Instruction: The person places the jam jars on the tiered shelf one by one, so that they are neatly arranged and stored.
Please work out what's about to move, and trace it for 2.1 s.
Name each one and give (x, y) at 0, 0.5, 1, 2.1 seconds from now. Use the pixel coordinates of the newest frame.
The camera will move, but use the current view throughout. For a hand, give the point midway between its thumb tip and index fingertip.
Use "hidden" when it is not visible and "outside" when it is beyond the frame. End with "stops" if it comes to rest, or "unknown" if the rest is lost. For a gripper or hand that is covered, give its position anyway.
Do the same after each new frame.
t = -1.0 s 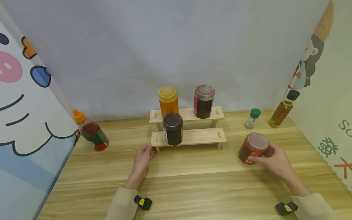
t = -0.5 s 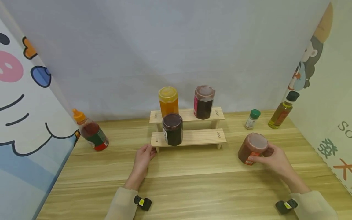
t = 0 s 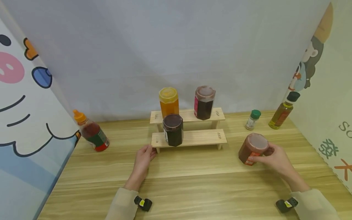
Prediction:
reddish-brown jam jar with red label: (254, 149) (251, 147) (246, 137) (215, 127)
right hand: (246, 148) (244, 145) (239, 136) (209, 127)

